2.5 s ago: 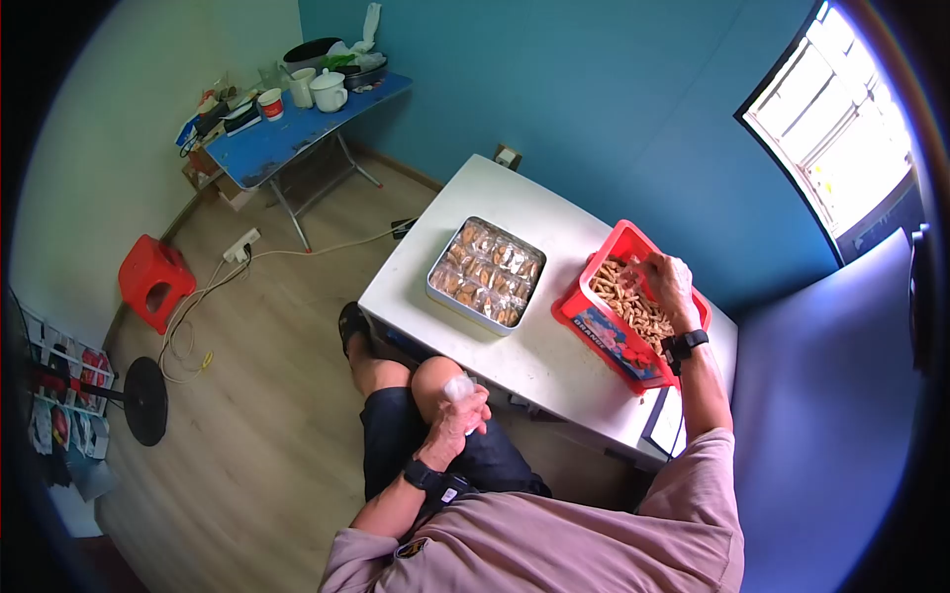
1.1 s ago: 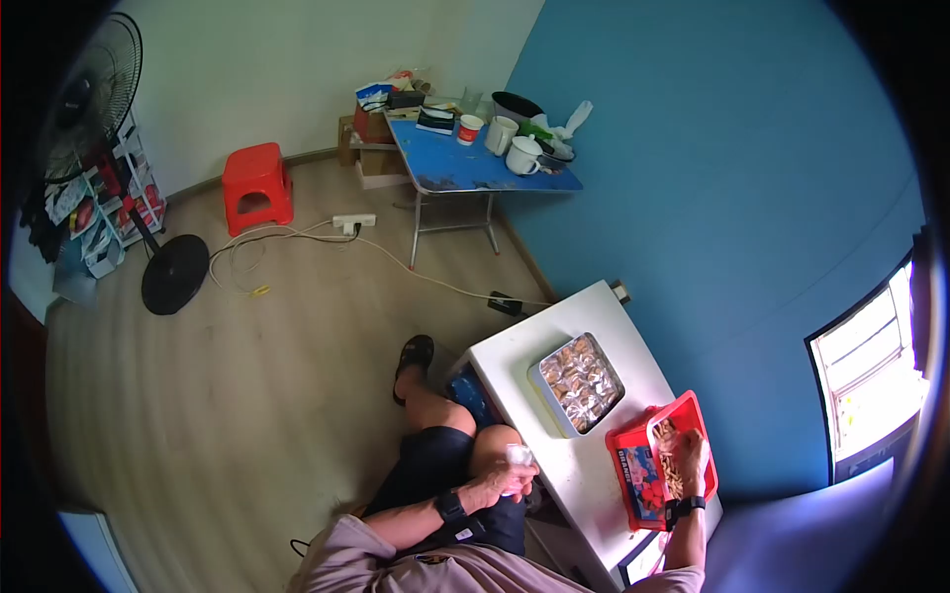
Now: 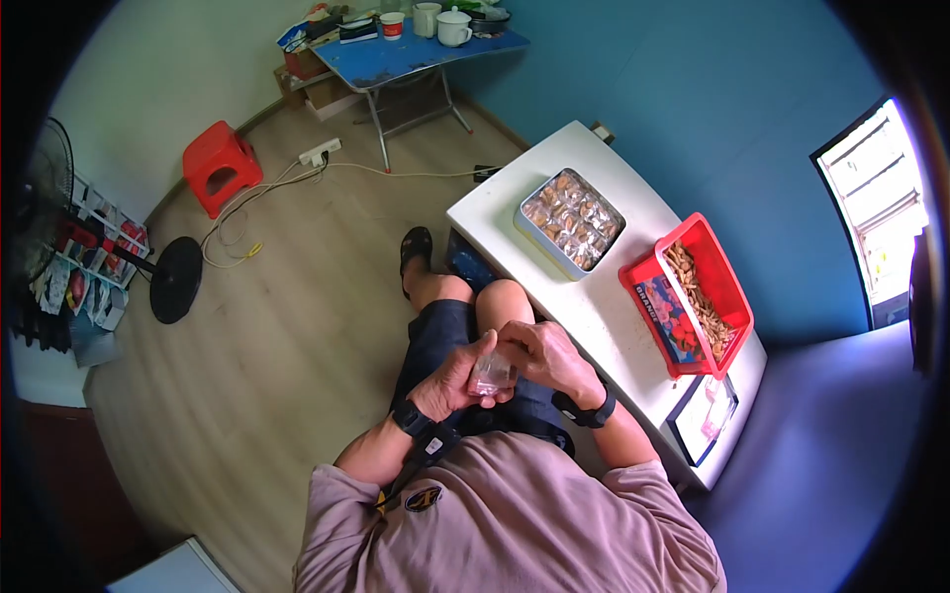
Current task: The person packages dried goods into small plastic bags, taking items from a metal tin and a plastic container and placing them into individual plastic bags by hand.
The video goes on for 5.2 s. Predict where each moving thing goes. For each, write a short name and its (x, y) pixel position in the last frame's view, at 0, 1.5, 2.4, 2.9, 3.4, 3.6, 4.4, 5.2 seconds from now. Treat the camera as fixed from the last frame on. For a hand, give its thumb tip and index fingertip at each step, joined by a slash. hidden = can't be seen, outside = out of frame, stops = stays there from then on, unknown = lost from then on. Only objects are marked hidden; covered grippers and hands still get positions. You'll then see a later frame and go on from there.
stack of small clear plastic bags: (488, 377) (513, 322) (492, 289) (479, 330) (490, 344) (491, 340) (511, 345) (565, 324)
small clear plastic bag: hidden (576, 192) (588, 215) (516, 328) (508, 343) (515, 346) (525, 356) (588, 351)
left hand: (484, 324)/(516, 357) (521, 334)/(522, 333) (514, 290)/(515, 297) (506, 324)/(505, 332) (512, 341)/(507, 344) (517, 342)/(513, 348) (524, 351)/(519, 358) (582, 340)/(582, 336)
right hand: (505, 345)/(503, 341) (574, 196)/(577, 184) (593, 206)/(584, 198) (536, 319)/(524, 311) (509, 357)/(510, 343) (519, 356)/(515, 350) (537, 358)/(534, 358) (607, 343)/(594, 342)

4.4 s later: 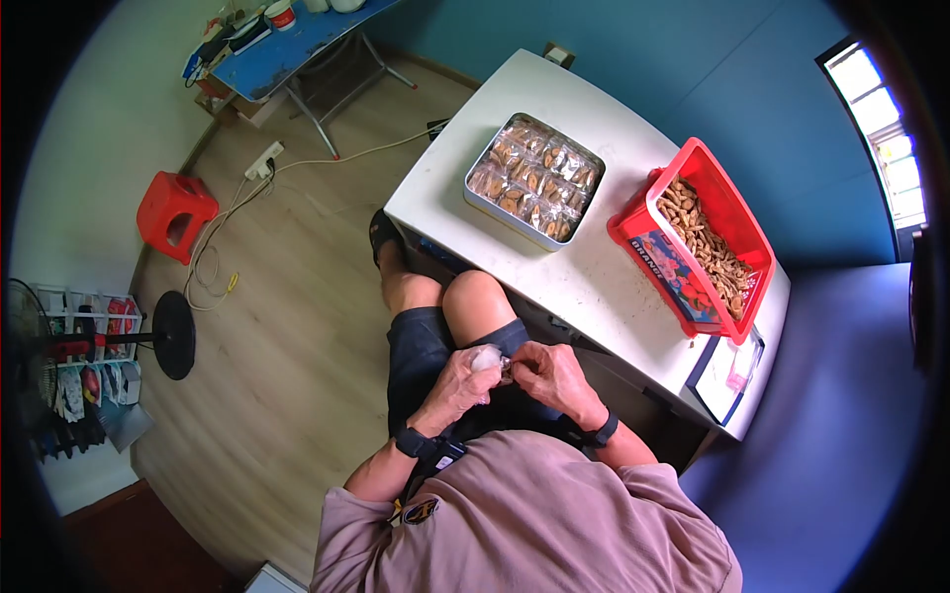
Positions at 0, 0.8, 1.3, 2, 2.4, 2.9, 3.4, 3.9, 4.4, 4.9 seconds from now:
stack of small clear plastic bags: (484, 360) (537, 337) (595, 318) (627, 250) (538, 300) (524, 300) (523, 299) (522, 300) (531, 299) (522, 303)
small clear plastic bag: (505, 366) (573, 359) (624, 339) (732, 224) hidden hidden hidden hidden hidden hidden
left hand: (499, 366)/(498, 371) (562, 354)/(563, 344) (617, 320)/(623, 313) (649, 253)/(653, 250) (551, 308)/(559, 302) (537, 301)/(541, 296) stops
right hand: (520, 364)/(517, 361) (597, 344)/(582, 341) (650, 336)/(634, 337) (753, 222)/(753, 237) (707, 205)/(710, 208) (704, 216)/(709, 218) (694, 215)/(699, 218) stops

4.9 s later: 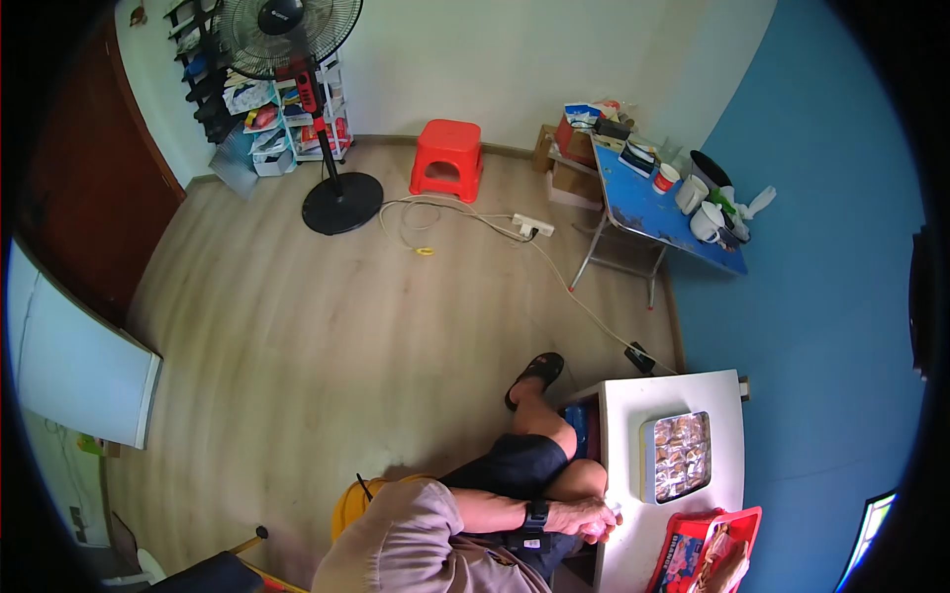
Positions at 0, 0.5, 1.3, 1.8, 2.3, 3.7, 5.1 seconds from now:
stack of small clear plastic bags: (610, 508) (609, 510) (571, 538) (561, 538) (570, 533) (596, 500) (579, 503)
small clear plastic bag: hidden hidden hidden hidden hidden (696, 460) (594, 524)
left hand: (617, 519)/(619, 519) (618, 517)/(614, 523) (603, 502)/(590, 547) (571, 542)/(574, 553) (583, 543)/(583, 549) (603, 513)/(600, 512) (593, 520)/(584, 518)
right hand: (731, 541)/(729, 545) (733, 546)/(730, 554) (598, 528)/(596, 522) (596, 522)/(599, 512) (596, 522)/(594, 516) (694, 466)/(696, 469) (604, 532)/(605, 526)

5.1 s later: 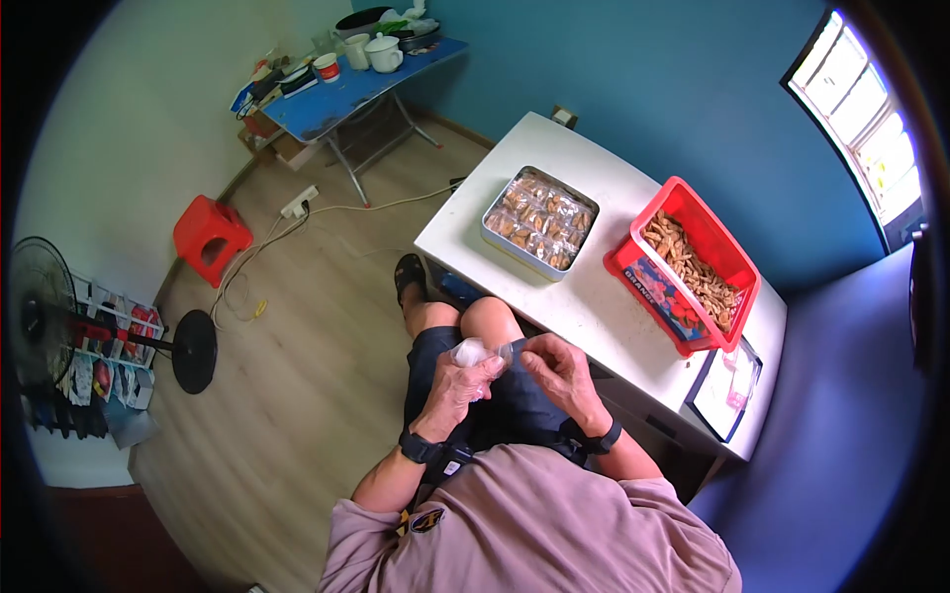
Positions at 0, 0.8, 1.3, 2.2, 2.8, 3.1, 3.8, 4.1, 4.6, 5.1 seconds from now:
stack of small clear plastic bags: (471, 356) (495, 360) (500, 358) (512, 366) (507, 360) (505, 364) (502, 368) stops
small clear plastic bag: (508, 356) (512, 366) (516, 368) (526, 371) (524, 367) (521, 372) (519, 377) (519, 379) stops
left hand: (498, 355)/(494, 360) (515, 361)/(515, 366) (519, 362)/(516, 367) (527, 374)/(521, 379) (530, 365)/(523, 368) (519, 365)/(510, 373) (516, 370)/(512, 382) (517, 376)/(513, 385) (511, 375)/(512, 382) (506, 375)/(510, 381)
right hand: (523, 353)/(524, 345) (511, 376)/(511, 364) (523, 369)/(516, 367) (527, 367)/(528, 383) (530, 366)/(526, 379) (525, 370)/(522, 382) (524, 376)/(523, 381) (524, 377)/(526, 384) (521, 377)/(523, 388) (530, 379)/(531, 387)

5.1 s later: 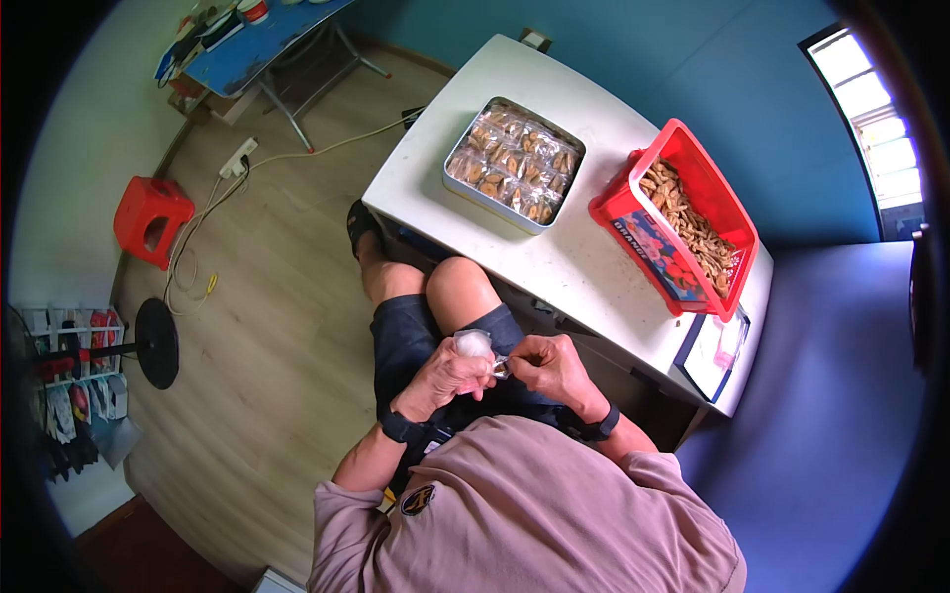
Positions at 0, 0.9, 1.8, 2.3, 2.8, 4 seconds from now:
stack of small clear plastic bags: (472, 348) (502, 323) (497, 322) (498, 303) (491, 299) (485, 419)
small clear plastic bag: (500, 366) (537, 340) (549, 336) (737, 185) (682, 202) (490, 400)
left hand: (486, 358)/(490, 362) (521, 340)/(523, 335) (527, 323)/(536, 321) (519, 305)/(532, 300) (513, 313)/(523, 298) (457, 371)/(515, 396)
right hand: (513, 359)/(514, 367) (558, 323)/(548, 326) (574, 315)/(566, 325) (751, 183)/(751, 188) (703, 184)/(703, 189) (497, 390)/(485, 380)

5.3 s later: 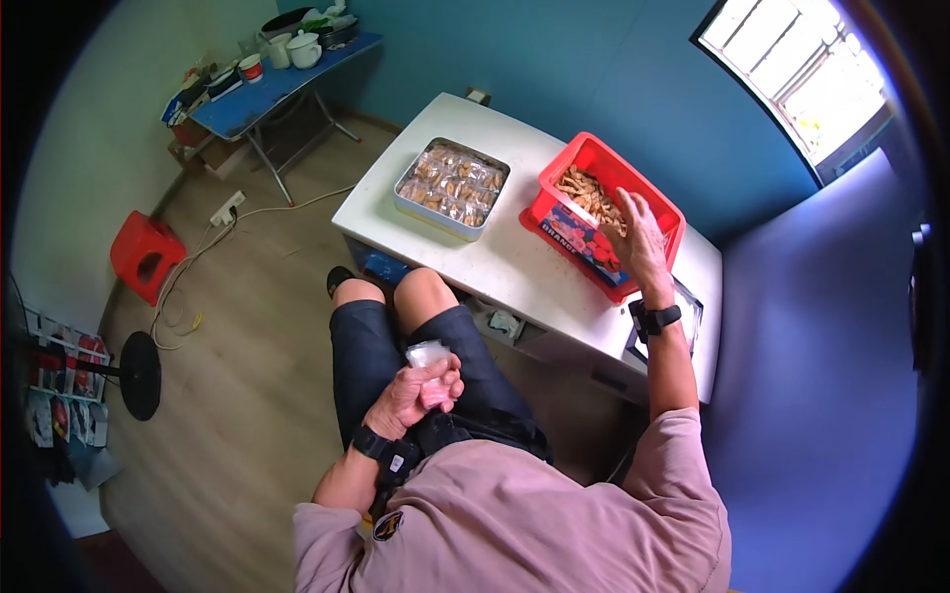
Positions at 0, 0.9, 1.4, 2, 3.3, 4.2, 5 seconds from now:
stack of small clear plastic bags: (429, 362) (418, 320) (403, 312) (400, 310) (381, 325) (410, 322) (522, 225)
small clear plastic bag: hidden hidden (429, 159) (435, 155) (410, 325) (445, 335) (589, 216)
left hand: (444, 359)/(455, 362) (429, 322)/(439, 328) (414, 303)/(427, 322) (411, 314)/(417, 322) (404, 319)/(411, 321) (430, 323)/(438, 329) (542, 229)/(542, 237)
right hand: (609, 217)/(619, 195) (498, 220)/(496, 202) (428, 165)/(430, 141) (441, 160)/(438, 155) (409, 331)/(418, 333) (462, 311)/(460, 321) (608, 202)/(603, 213)

